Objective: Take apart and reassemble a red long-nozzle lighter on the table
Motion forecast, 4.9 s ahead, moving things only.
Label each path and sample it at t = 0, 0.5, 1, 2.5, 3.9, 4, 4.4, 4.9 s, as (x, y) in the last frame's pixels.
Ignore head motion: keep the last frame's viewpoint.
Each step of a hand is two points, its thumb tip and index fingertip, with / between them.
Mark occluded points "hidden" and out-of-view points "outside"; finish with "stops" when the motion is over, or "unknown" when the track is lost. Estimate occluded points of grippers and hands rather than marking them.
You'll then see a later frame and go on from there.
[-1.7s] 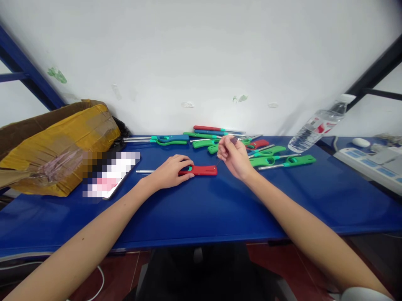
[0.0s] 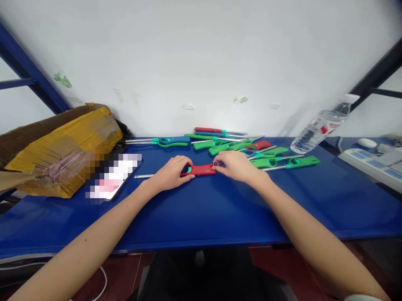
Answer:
small dark-handled screwdriver: (219, 164) (215, 165) (218, 157) (219, 166) (224, 156) (224, 156) (224, 155) (225, 152)
right hand: (215, 167)/(216, 167) (216, 165)/(215, 167) (220, 159)/(216, 159) (217, 166)/(215, 168) (235, 131)/(225, 148) (234, 132)/(224, 149) (225, 136)/(221, 152) (221, 143)/(229, 157)

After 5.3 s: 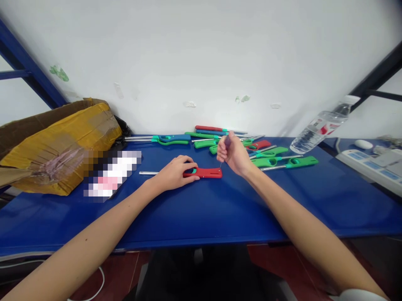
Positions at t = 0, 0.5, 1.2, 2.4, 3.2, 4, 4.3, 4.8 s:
left hand: (199, 178)/(199, 170) (199, 176)/(199, 167) (199, 177)/(199, 168) (197, 174)/(199, 163) (198, 174)/(199, 162) (198, 173)/(197, 162) (198, 174)/(197, 162) (178, 178)/(179, 166)
right hand: (235, 125)/(225, 149) (214, 139)/(216, 141) (220, 136)/(222, 140) (226, 136)/(225, 139) (231, 124)/(222, 137) (230, 128)/(223, 136) (225, 135)/(226, 137) (235, 126)/(225, 134)

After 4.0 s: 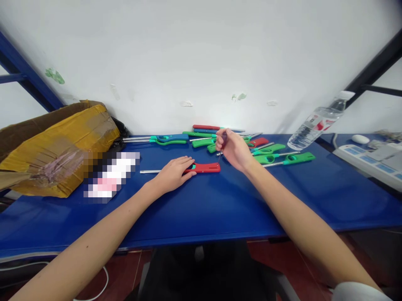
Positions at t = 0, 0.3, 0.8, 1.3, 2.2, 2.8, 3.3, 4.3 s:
left hand: (197, 172)/(196, 161) (197, 172)/(196, 161) (177, 178)/(177, 166) (193, 172)/(196, 160) (193, 172)/(196, 161) (193, 172)/(196, 161) (193, 172)/(195, 162) (193, 167)/(195, 158)
right hand: (226, 126)/(219, 134) (221, 133)/(223, 135) (231, 124)/(222, 133) (221, 134)/(223, 137) (229, 125)/(219, 136) (227, 126)/(216, 134) (224, 131)/(224, 138) (230, 122)/(223, 130)

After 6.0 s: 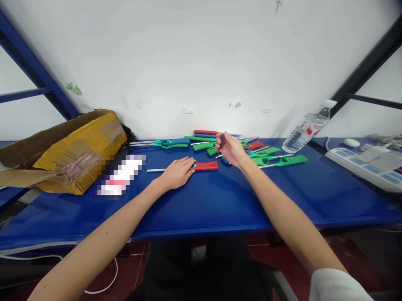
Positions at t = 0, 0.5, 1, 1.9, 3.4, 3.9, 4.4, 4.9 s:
right hand: (225, 131)/(218, 137) (220, 136)/(220, 142) (223, 134)/(217, 139) (219, 136)/(216, 139) (218, 138)/(213, 143) (225, 129)/(216, 137) (217, 138)/(212, 142) (227, 145)/(226, 143)

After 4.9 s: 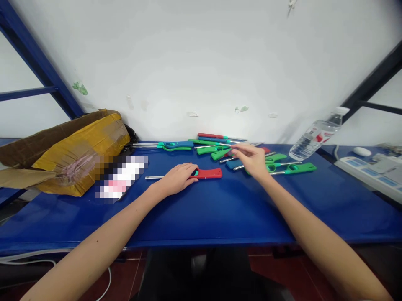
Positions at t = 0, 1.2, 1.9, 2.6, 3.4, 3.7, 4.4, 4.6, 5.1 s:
red long-nozzle lighter: (200, 174) (198, 175) (208, 169) (207, 172) (204, 172) (205, 174) stops
small dark-handled screwdriver: (229, 151) (212, 162) stops
left hand: (197, 179)/(199, 171) (199, 176)/(201, 153) (196, 158)/(201, 161) (199, 162)/(202, 161) (184, 155)/(190, 155) (186, 155)/(192, 155) (185, 155)/(192, 156) (192, 155)/(197, 160) (203, 166)/(208, 171)
right hand: (233, 150)/(232, 148) (210, 180)/(197, 169) (216, 174)/(201, 167) (213, 165)/(197, 176) (217, 161)/(199, 172) (216, 163)/(198, 182) (214, 167)/(209, 177) (210, 172)/(208, 175) (211, 175)/(205, 174)

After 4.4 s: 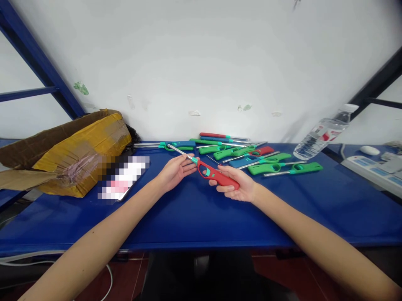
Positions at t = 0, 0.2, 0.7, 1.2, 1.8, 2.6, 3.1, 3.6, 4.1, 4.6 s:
left hand: (187, 155)/(195, 155) (194, 155)/(199, 159) (205, 166)/(210, 171) (205, 167)/(212, 173) (205, 167)/(211, 173) (203, 165)/(208, 170) (200, 160)/(210, 163) stops
right hand: (216, 167)/(211, 177) (212, 172)/(211, 175) (214, 175)/(208, 174) (211, 177)/(206, 178) (211, 175)/(208, 179) (211, 171)/(208, 176) (207, 172)/(212, 183) (208, 172)/(212, 182) (208, 174)/(204, 177) (210, 170)/(212, 181)

